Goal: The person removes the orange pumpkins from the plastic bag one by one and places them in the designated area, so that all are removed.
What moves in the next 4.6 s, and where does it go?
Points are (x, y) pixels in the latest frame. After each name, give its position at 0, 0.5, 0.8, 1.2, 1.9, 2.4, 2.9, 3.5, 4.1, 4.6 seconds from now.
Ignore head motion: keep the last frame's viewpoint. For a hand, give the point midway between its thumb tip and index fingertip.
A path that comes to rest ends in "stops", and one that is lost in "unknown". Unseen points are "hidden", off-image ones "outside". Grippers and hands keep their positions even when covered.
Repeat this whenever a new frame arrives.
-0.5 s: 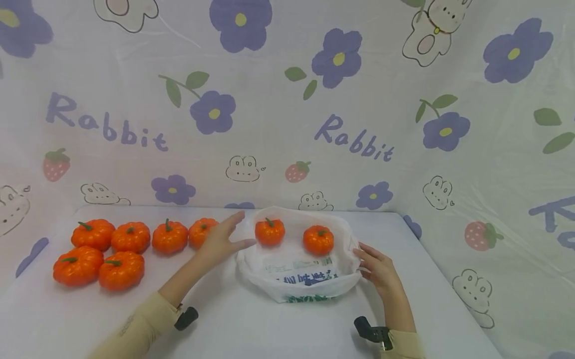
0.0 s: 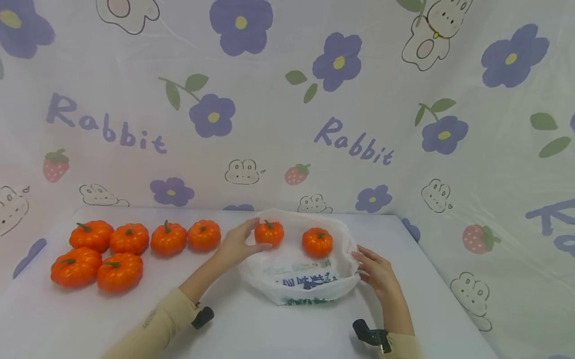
orange pumpkin: (269, 233) (269, 233) (271, 233) (278, 234) (277, 233) (277, 234) (276, 236) (272, 236) (257, 242) (238, 245)
left hand: (273, 227) (276, 225) (277, 226) (283, 228) (281, 227) (279, 225) (279, 226) (275, 228) (261, 233) (244, 236)

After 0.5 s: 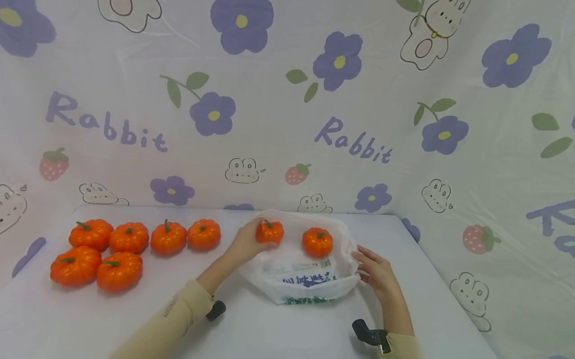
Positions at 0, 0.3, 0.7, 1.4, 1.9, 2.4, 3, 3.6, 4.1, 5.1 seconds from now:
orange pumpkin: (270, 232) (271, 233) (278, 234) (277, 232) (277, 233) (276, 235) (272, 236) (257, 242) (238, 244) (187, 256)
left hand: (276, 225) (277, 226) (283, 227) (281, 226) (279, 224) (279, 226) (275, 227) (261, 233) (244, 235) (199, 245)

